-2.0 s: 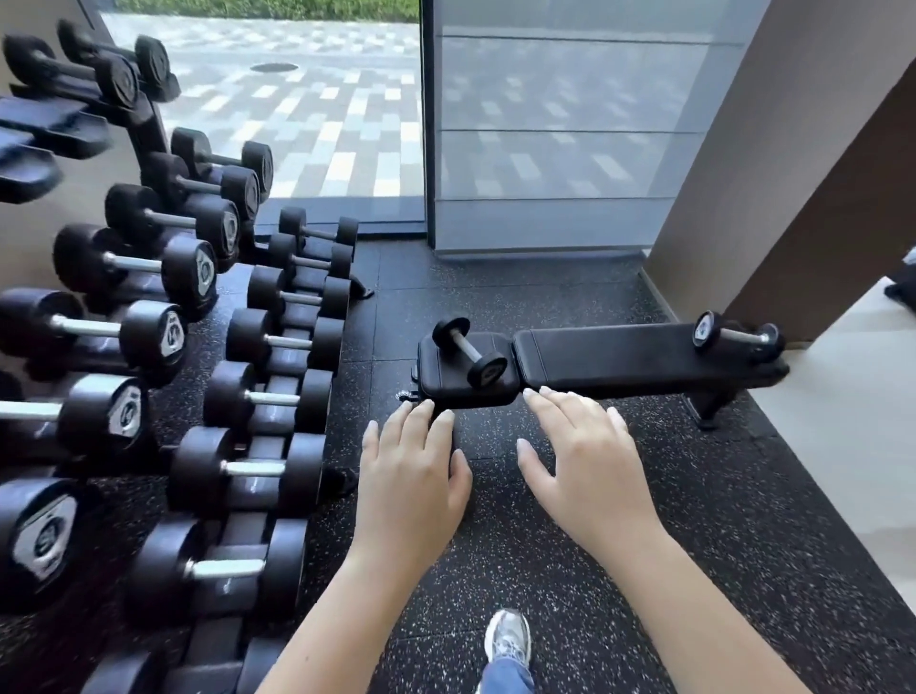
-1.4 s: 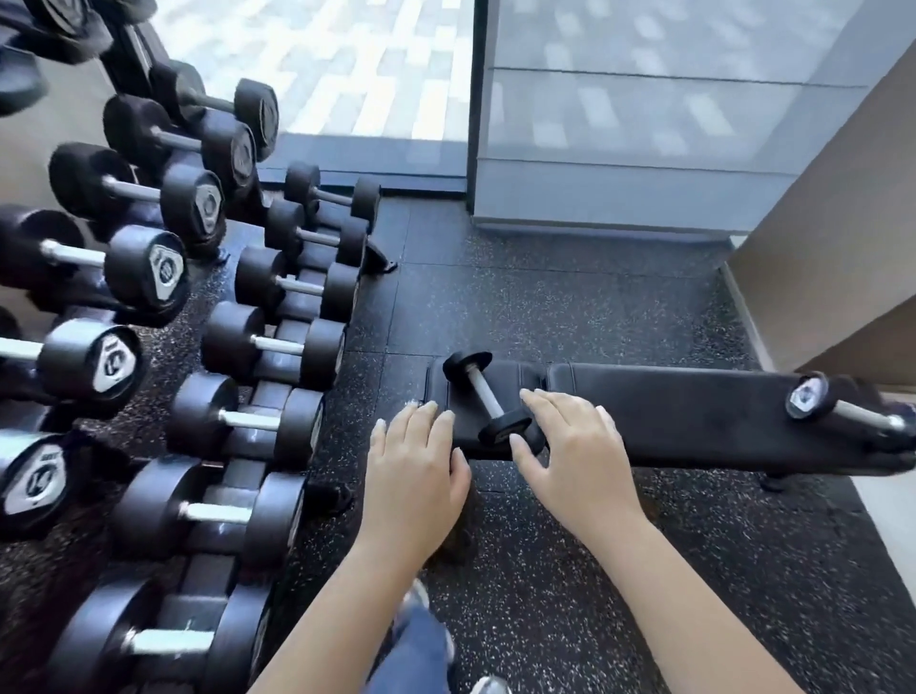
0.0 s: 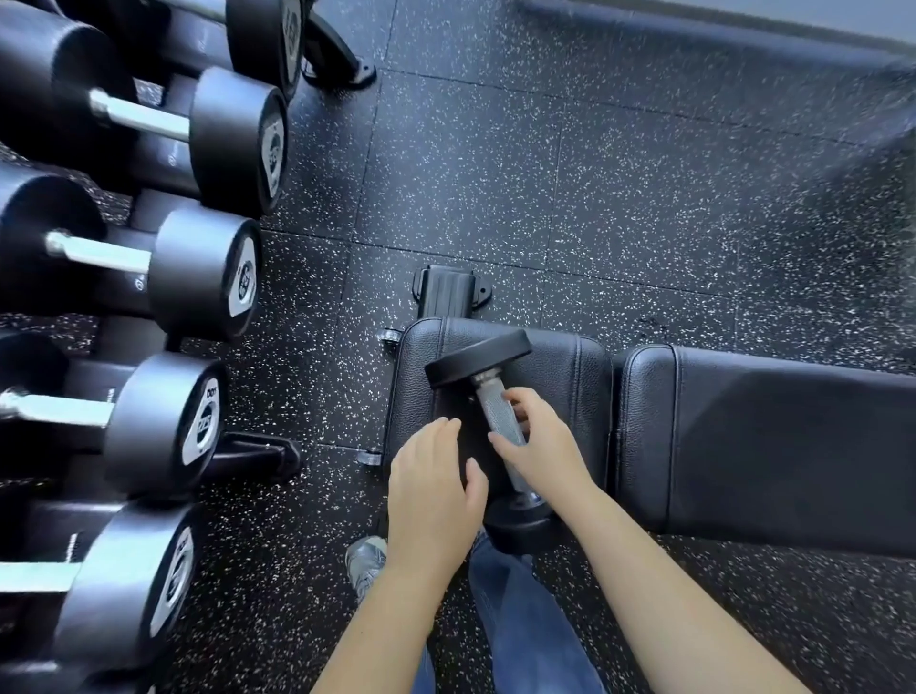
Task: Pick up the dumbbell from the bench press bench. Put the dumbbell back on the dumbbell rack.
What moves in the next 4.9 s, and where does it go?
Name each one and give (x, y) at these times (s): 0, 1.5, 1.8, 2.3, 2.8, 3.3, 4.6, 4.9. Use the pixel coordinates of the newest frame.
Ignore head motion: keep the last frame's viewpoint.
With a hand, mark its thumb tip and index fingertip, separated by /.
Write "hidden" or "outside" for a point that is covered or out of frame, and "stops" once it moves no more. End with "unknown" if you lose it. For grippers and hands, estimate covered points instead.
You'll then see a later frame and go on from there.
small black dumbbell with chrome handle: (502, 429) (478, 435) (456, 434) hidden hidden hidden hidden hidden
left hand: (474, 460)/(458, 431) (506, 478)/(462, 388) (505, 497)/(443, 372) unknown
right hand: (489, 435)/(497, 392) (449, 417)/(462, 361) (420, 421)/(426, 341) unknown

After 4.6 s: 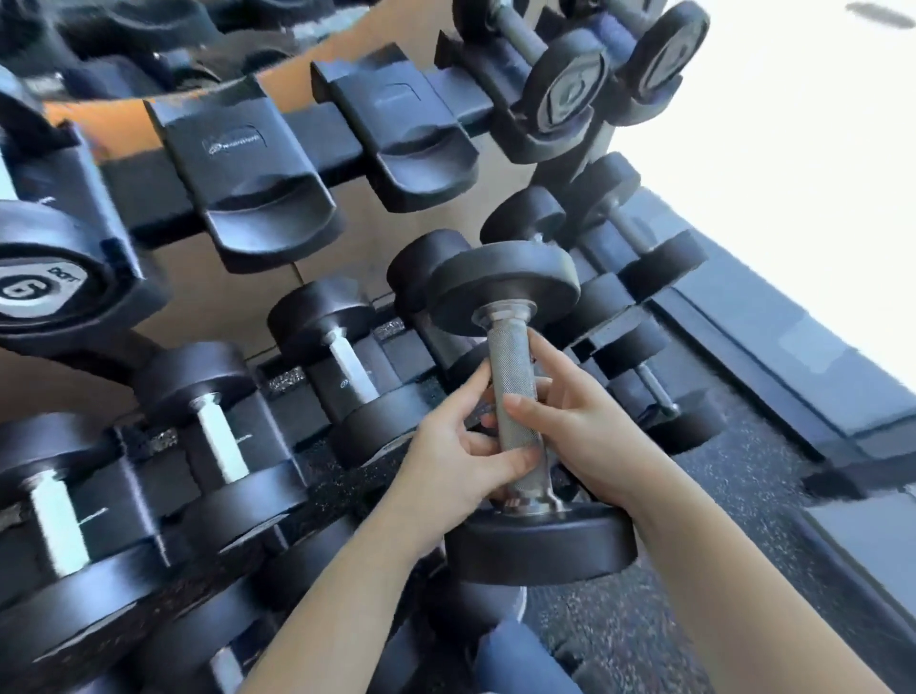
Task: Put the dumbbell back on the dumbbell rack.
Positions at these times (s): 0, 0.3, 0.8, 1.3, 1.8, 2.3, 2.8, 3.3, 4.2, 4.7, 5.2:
small black dumbbell with chrome handle: (518, 403) (544, 342) (435, 332) (304, 291) (268, 182) (223, 115) (210, 104) (222, 115) stops
left hand: (541, 449)/(505, 343) (571, 375)/(536, 290) (460, 360)/(419, 280) (313, 318)/(282, 255) (231, 199)/(216, 151) (205, 179)/(172, 119) (199, 177)/(149, 119) (220, 188)/(172, 132) (217, 193)/(165, 139) (254, 246)/(231, 222) (414, 314)/(401, 286)
right hand: (500, 394)/(492, 326) (528, 336)/(523, 274) (417, 333)/(394, 277) (281, 295)/(260, 235) (244, 184)/(238, 144) (219, 127)/(200, 83) (200, 114)/(189, 75) (214, 126)/(207, 82) (219, 123)/(207, 100) (283, 208)/(286, 186) (446, 308)/(450, 281)

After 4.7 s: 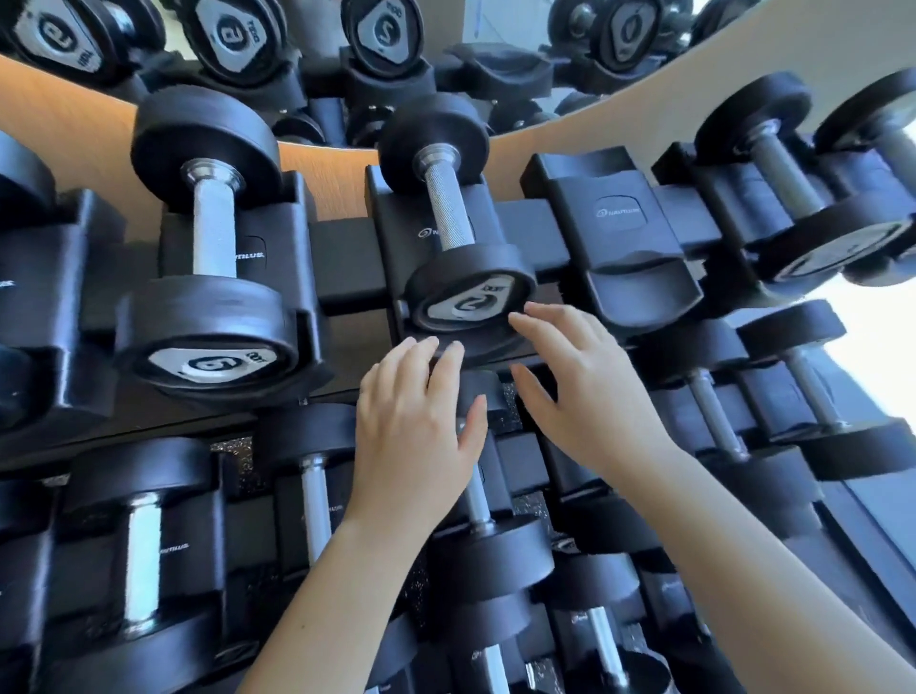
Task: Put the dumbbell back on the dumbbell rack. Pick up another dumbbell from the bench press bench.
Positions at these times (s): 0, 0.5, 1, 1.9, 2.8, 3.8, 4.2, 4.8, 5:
left hand: (474, 396)/(448, 351) (653, 546)/(627, 485) outside outside unknown
right hand: (519, 361)/(516, 321) (698, 553)/(695, 501) outside unknown

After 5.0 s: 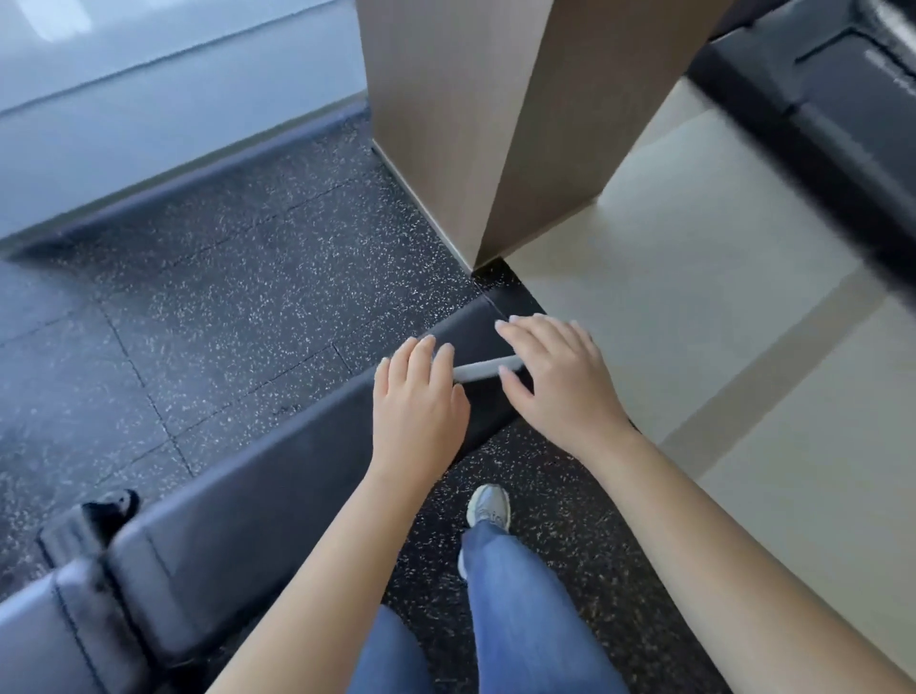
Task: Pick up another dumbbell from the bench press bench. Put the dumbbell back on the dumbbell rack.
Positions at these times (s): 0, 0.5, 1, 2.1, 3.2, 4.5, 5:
small black dumbbell with chrome handle: (492, 369) (492, 369) (492, 369) (494, 384) (406, 412) hidden hidden
left hand: (448, 390)/(442, 357) (448, 394)/(437, 363) (453, 407)/(443, 370) (449, 390)/(443, 352) (305, 456)/(244, 406) unknown
right hand: (508, 365)/(504, 329) (485, 374)/(474, 348) (480, 389)/(466, 362) (474, 388)/(458, 369) (378, 444)/(328, 413) unknown

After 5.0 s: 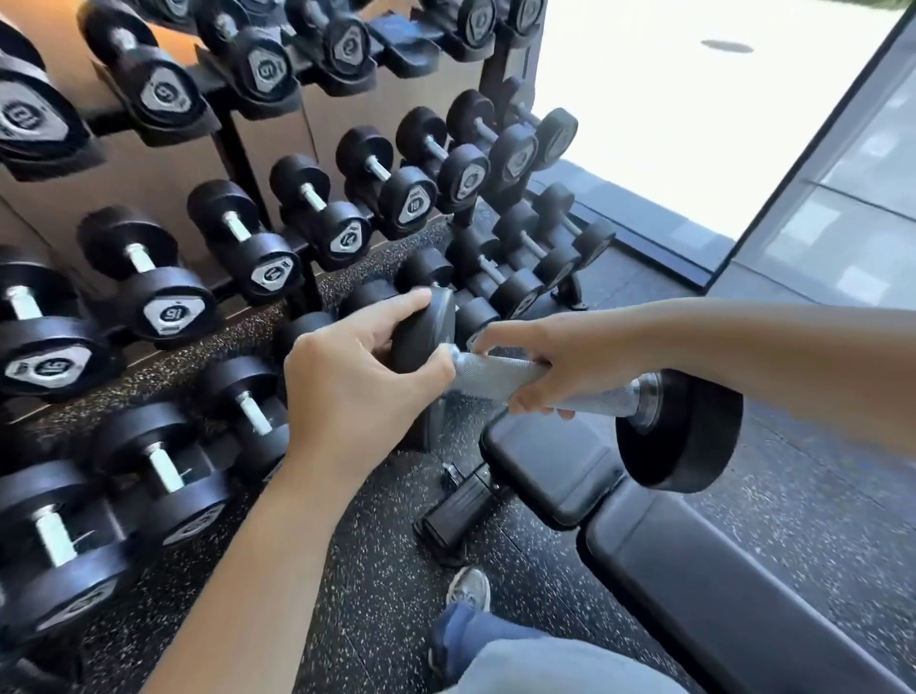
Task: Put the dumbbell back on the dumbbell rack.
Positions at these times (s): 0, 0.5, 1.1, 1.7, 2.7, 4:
small black dumbbell with chrome handle: (551, 386) (494, 207) (404, 109) (409, 86) (492, 36) (501, 51)
left hand: (450, 349)/(436, 291) (432, 175)/(421, 142) (361, 78)/(359, 52) (372, 63)/(371, 36) (462, 15)/(456, 2) (467, 30)/(461, 23)
right hand: (506, 406)/(464, 357) (469, 235)/(442, 207) (391, 133)/(382, 114) (396, 104)/(388, 89) (480, 56)/(462, 45) (485, 61)/(471, 56)

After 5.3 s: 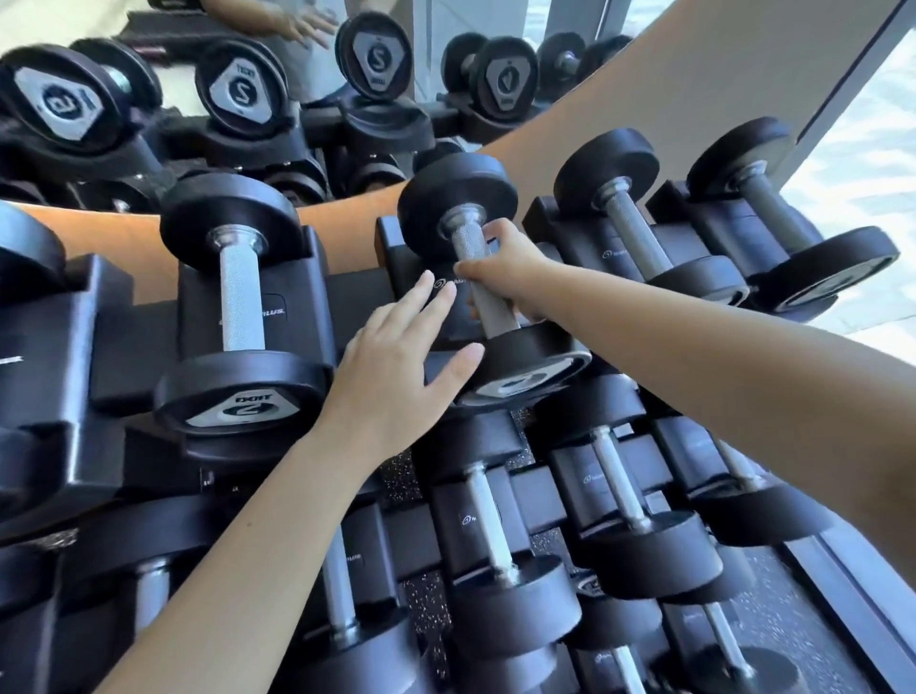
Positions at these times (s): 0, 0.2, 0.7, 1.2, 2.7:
small black dumbbell with chrome handle: (487, 283) (475, 270) (465, 270) stops
left hand: (477, 345)/(455, 274) (479, 350)/(457, 282) (456, 333)/(433, 276) (458, 329)/(433, 279) (481, 383)/(451, 306)
right hand: (452, 266)/(473, 241) (447, 249)/(468, 224) (435, 257)/(457, 229) (453, 268)/(461, 218) (506, 360)/(522, 283)

